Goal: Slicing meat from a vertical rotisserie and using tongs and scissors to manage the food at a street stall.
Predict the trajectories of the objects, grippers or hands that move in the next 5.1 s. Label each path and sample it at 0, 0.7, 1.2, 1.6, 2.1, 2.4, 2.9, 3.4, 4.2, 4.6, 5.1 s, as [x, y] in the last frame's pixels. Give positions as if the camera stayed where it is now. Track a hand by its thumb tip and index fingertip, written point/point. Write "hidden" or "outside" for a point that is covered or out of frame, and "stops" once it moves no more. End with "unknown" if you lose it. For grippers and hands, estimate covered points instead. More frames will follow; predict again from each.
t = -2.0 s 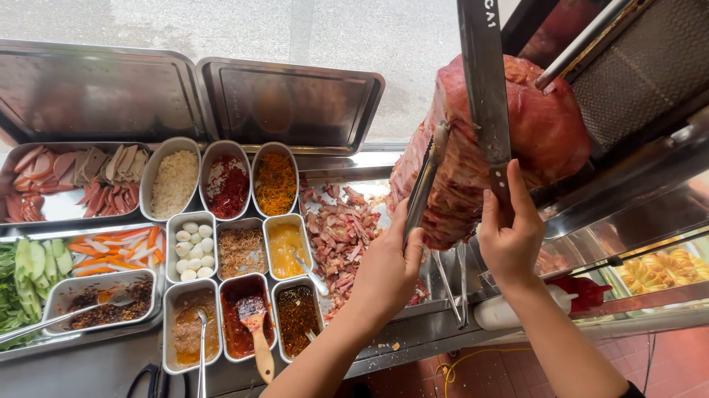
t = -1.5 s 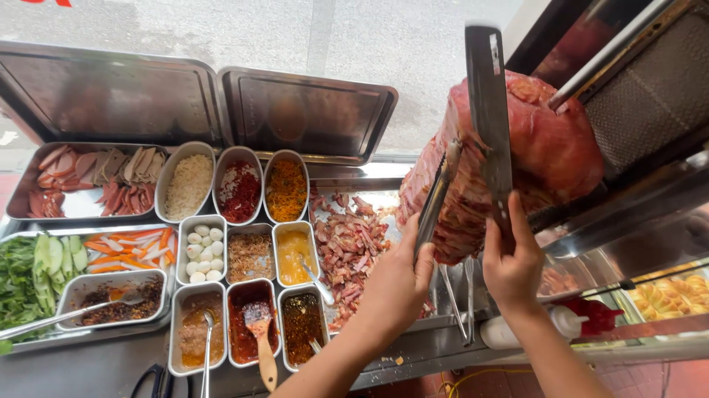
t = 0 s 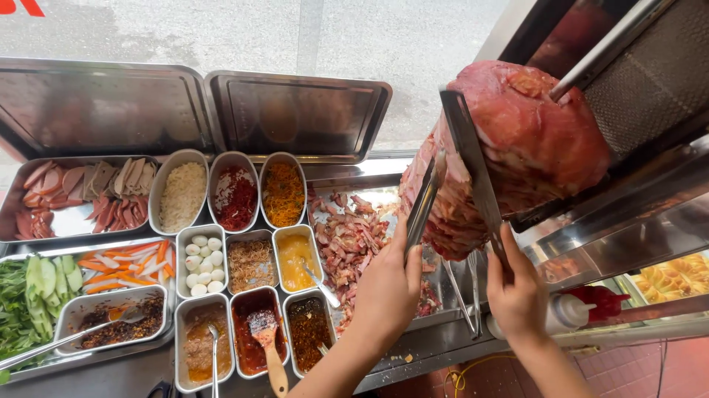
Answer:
long carving knife with wooden handle: [479, 182] [472, 176] [463, 173] [453, 184] [446, 195] [450, 224] [437, 205] [427, 203] [425, 240] [427, 256] [418, 294]
metal tongs: [422, 208] [413, 227] [403, 255] [387, 263] [390, 254] [393, 254] [393, 253] [386, 259] [389, 257] [377, 281] [366, 286]
left hand: [418, 249]/[402, 214] [411, 264]/[395, 237] [398, 291]/[390, 258] [383, 299]/[374, 272] [386, 288]/[374, 263] [389, 288]/[379, 260] [390, 285]/[381, 259] [385, 290]/[373, 268] [389, 293]/[376, 268] [376, 313]/[368, 290] [365, 319]/[352, 297]
right hand: [491, 257]/[505, 232] [488, 245]/[500, 224] [480, 249]/[493, 224] [471, 256]/[482, 232] [462, 259]/[471, 238] [465, 287]/[475, 269] [451, 268]/[461, 249] [447, 268]/[456, 246] [445, 298]/[450, 275] [446, 315]/[452, 292] [443, 352]/[443, 324]

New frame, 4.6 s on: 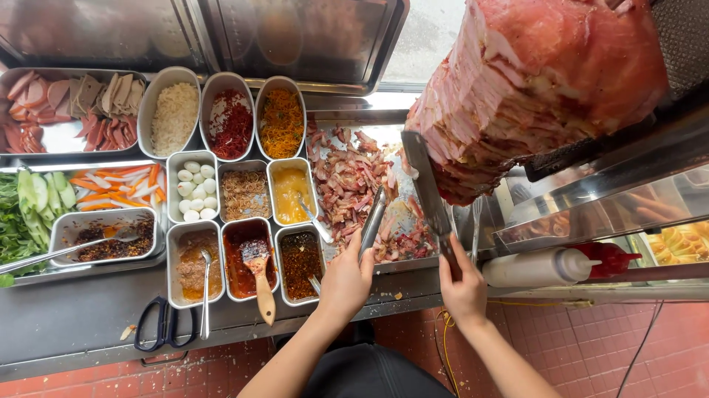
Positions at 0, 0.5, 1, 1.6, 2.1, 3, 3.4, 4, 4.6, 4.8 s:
long carving knife with wooden handle: [430, 199] [416, 237] [399, 241] [414, 258] [635, 182] [566, 66] [557, 74] [534, 90] [526, 126] [532, 58]
metal tongs: [373, 220] [362, 225] [350, 241] [359, 220] [422, 203] [410, 178] [428, 156] [446, 146] stops
left hand: [369, 252]/[363, 229] [358, 256]/[347, 235] [361, 270]/[355, 236] [356, 256]/[343, 225] [421, 246]/[410, 218] [405, 218]/[393, 192] [424, 209]/[405, 172] [436, 201]/[421, 159] stops
right hand: [443, 260]/[452, 238] [435, 294]/[438, 269] [420, 299]/[426, 270] [430, 322]/[439, 290] [542, 276]/[542, 273] [548, 146]/[586, 118] [541, 163]/[575, 138] [523, 190]/[549, 166] [519, 211]/[544, 192] [518, 165]/[547, 140]

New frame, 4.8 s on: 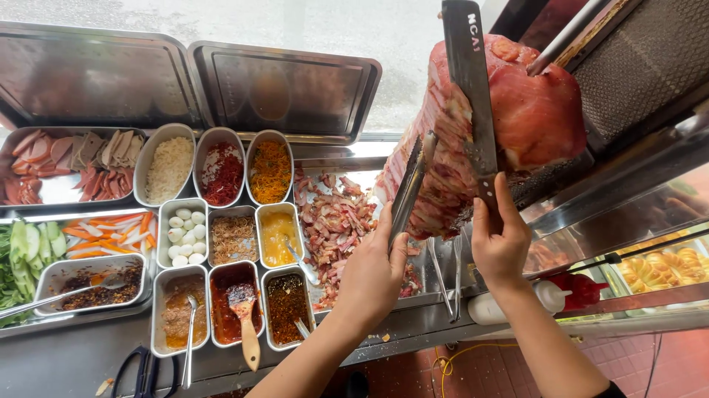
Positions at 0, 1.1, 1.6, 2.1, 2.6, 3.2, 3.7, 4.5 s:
long carving knife with wooden handle: [476, 113] [469, 162] [459, 148] [453, 158] [453, 196] [449, 206] [438, 216] [420, 212]
metal tongs: [409, 189] [407, 192] [399, 185] [394, 198] [388, 213] [366, 242] [372, 252] [370, 251]
left hand: [401, 238]/[389, 201] [401, 238]/[388, 204] [392, 228]/[380, 195] [389, 240]/[377, 211] [383, 252]/[371, 224] [365, 278]/[361, 251] [372, 282]/[371, 261] [370, 276]/[367, 255]
right hand: [477, 202]/[497, 179] [469, 242]/[491, 214] [463, 227]/[483, 200] [464, 235]/[480, 209] [458, 268]/[474, 242] [455, 269]/[470, 245] [449, 278]/[462, 255] [431, 273]/[441, 249]

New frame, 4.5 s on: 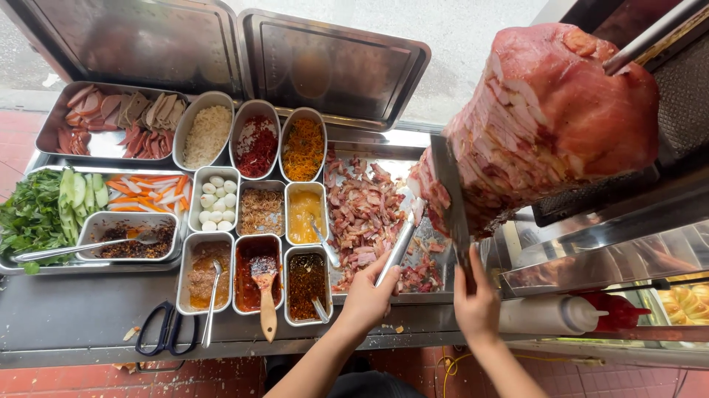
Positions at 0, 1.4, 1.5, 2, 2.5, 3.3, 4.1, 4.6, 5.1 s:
long carving knife with wooden handle: [455, 210] [435, 243] [422, 260] [428, 282] [464, 232] [452, 253] [492, 263] [582, 216] [561, 134]
metal tongs: [400, 243] [391, 245] [389, 246] [355, 263] [405, 256] [401, 261] [405, 236] [444, 221] [431, 205]
left hand: [397, 268]/[396, 246] [385, 269]/[388, 248] [384, 270]/[385, 250] [349, 294]/[334, 267] [394, 284]/[393, 264] [392, 286]/[393, 265] [387, 286]/[380, 252] [441, 265]/[427, 235] [425, 244]/[414, 213]
right hand: [458, 274]/[473, 250] [444, 302]/[455, 277] [439, 318]/[448, 294] [443, 346]/[453, 320] [471, 296]/[486, 277] [458, 314]/[473, 293] [483, 331]/[510, 315] [551, 294]/[589, 280] [524, 229]/[561, 213]

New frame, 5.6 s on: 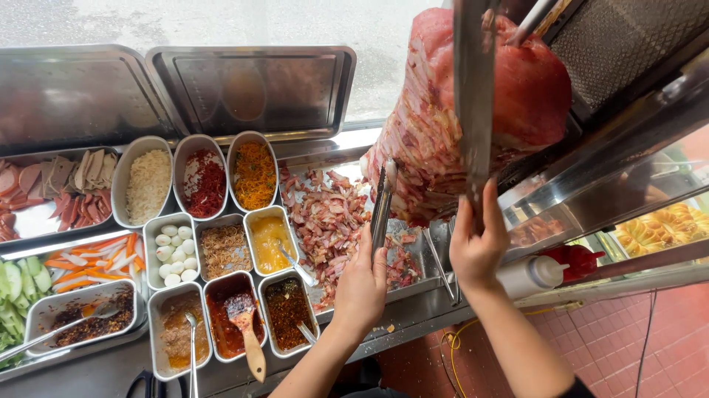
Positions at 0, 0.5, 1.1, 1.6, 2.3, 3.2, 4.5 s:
long carving knife with wooden handle: [474, 111] [477, 130] [470, 164] [465, 141] [458, 153] [458, 153] [452, 181]
metal tongs: [382, 208] [382, 210] [384, 212] [385, 213] [385, 216] [373, 224] [385, 214]
right hand: [463, 203]/[490, 185] [466, 218]/[492, 203] [466, 241]/[487, 226] [468, 223]/[490, 204] [459, 236]/[480, 215] [462, 235]/[483, 217] [457, 256]/[475, 234]

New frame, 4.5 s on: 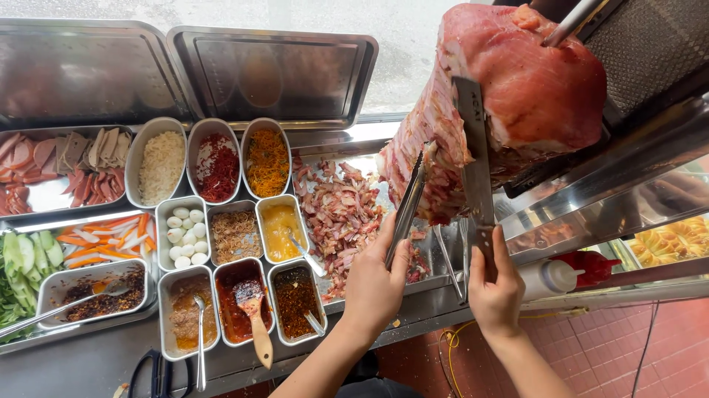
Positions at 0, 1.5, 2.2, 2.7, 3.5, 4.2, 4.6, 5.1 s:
long carving knife with wooden handle: [476, 177] [462, 167] [444, 196] [438, 212] [426, 224] [417, 232] [414, 271] [400, 252]
metal tongs: [408, 207] [402, 219] [395, 230] [391, 243] [381, 255] [375, 257] [367, 264] [342, 276]
left hand: [405, 245]/[399, 208] [403, 255]/[393, 223] [397, 264]/[384, 236] [392, 274]/[380, 250] [383, 280]/[376, 261] [375, 283]/[370, 260] [367, 291]/[362, 267] [345, 306]/[331, 283]
right hand: [475, 253]/[498, 232] [473, 235]/[488, 216] [455, 263]/[467, 241] [451, 277]/[462, 253] [439, 285]/[450, 259] [437, 292]/[444, 268] [437, 329]/[441, 303] [424, 315]/[430, 287]

